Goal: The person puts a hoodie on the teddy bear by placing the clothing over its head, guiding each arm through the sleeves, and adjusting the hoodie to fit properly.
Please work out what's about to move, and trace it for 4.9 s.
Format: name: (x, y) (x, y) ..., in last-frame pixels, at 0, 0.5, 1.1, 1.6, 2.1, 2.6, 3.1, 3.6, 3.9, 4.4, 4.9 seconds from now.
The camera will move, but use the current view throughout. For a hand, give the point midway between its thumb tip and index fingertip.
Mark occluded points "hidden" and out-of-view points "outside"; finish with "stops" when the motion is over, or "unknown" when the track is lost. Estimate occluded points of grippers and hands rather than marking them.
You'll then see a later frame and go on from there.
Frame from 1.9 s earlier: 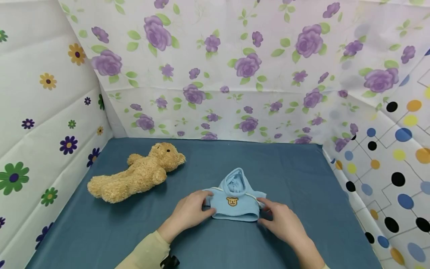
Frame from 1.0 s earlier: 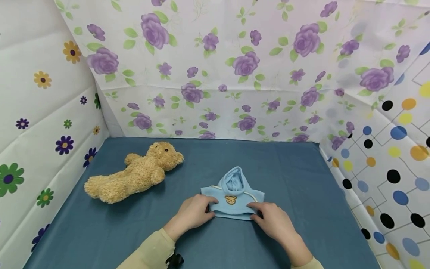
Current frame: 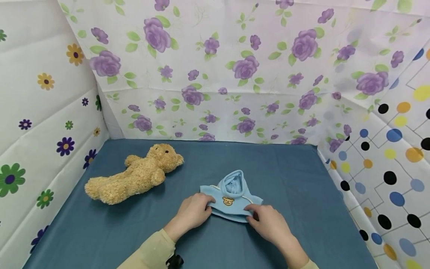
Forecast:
small light blue hoodie: (230, 198) (228, 196) (216, 187) (197, 163) (161, 147) (157, 159) (160, 159) (177, 162) (201, 166) (223, 168) (223, 166)
tan plush teddy bear: (138, 176) (138, 176) (138, 176) (138, 176) (138, 176) (134, 180) (138, 181) (168, 187) (198, 194) (223, 196) (222, 194)
left hand: (211, 203) (211, 197) (200, 180) (183, 153) (142, 136) (135, 161) (139, 164) (159, 176) (185, 183) (207, 183) (208, 179)
right hand: (241, 213) (239, 207) (225, 194) (209, 167) (168, 158) (151, 175) (158, 174) (187, 172) (214, 173) (234, 179) (230, 175)

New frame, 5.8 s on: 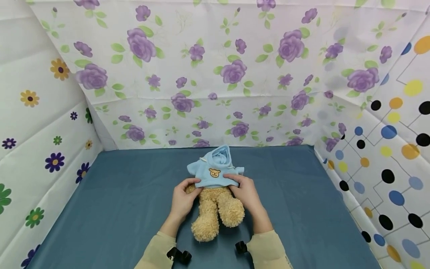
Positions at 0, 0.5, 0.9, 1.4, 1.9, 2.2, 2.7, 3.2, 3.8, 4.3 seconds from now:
small light blue hoodie: (215, 170) (214, 169) (215, 169) (213, 170) (215, 168) (213, 157) (211, 151) (209, 147) (210, 151) (209, 151)
left hand: (200, 183) (198, 181) (197, 180) (195, 183) (199, 178) (200, 164) (196, 153) (195, 154) (192, 164) (194, 166)
right hand: (223, 179) (221, 177) (222, 176) (225, 177) (228, 169) (229, 157) (225, 152) (224, 150) (222, 160) (219, 165)

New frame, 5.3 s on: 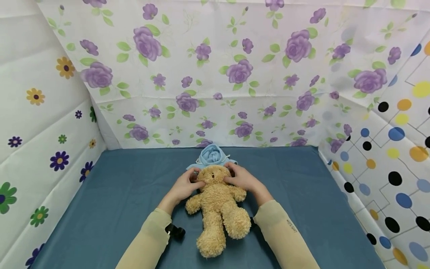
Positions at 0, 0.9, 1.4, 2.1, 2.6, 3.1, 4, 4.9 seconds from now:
small light blue hoodie: (212, 158) (211, 165) (213, 162) (215, 160) (215, 161) (214, 162) (213, 164) (216, 168)
right hand: (220, 174) (226, 177) (225, 176) (225, 176) (226, 177) (227, 177) (221, 179) (226, 182)

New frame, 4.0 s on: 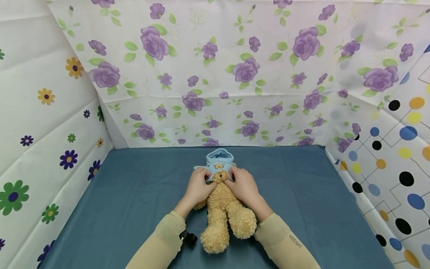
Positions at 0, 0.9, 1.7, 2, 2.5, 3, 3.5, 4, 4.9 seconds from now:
small light blue hoodie: (219, 164) (222, 167) (221, 170) (218, 170) (218, 172) stops
left hand: (210, 180) (206, 181) (205, 182) (202, 186) (201, 187) (206, 186) (208, 186) (209, 191) (206, 191)
right hand: (227, 179) (232, 181) (232, 182) (229, 181) (229, 182) (228, 183) (227, 184) (226, 185) (233, 186)

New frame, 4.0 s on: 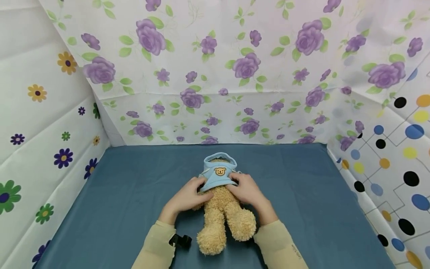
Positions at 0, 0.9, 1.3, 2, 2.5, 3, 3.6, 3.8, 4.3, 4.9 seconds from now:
tan plush teddy bear: (220, 200) (219, 197) (217, 195) (220, 194) (217, 193) (216, 193) stops
left hand: (207, 191) (205, 190) (199, 188) (203, 185) (198, 185) (198, 185) (192, 188) (191, 187) (192, 187) (196, 182)
right hand: (226, 184) (232, 185) (231, 186) (233, 186) (235, 187) (232, 186) (229, 187) (228, 187) (232, 186) (227, 185)

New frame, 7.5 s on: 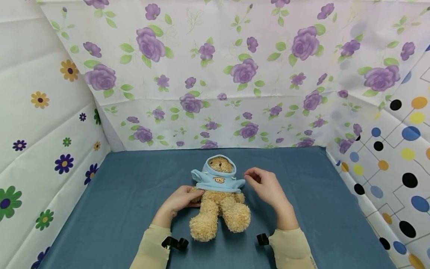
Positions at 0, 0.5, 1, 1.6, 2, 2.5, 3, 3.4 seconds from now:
small light blue hoodie: (218, 181) (219, 181) (218, 180) (215, 179) (208, 177) (198, 172) (214, 162) (224, 162)
tan plush teddy bear: (218, 198) (219, 198) (217, 197) (214, 199) (206, 199) (195, 199) (214, 196) (231, 191)
left hand: (196, 193) (198, 191) (201, 186) (197, 186) (191, 182) (187, 177) (200, 182) (205, 181)
right hand: (241, 175) (242, 176) (242, 176) (240, 177) (239, 178) (238, 179) (240, 178) (250, 169)

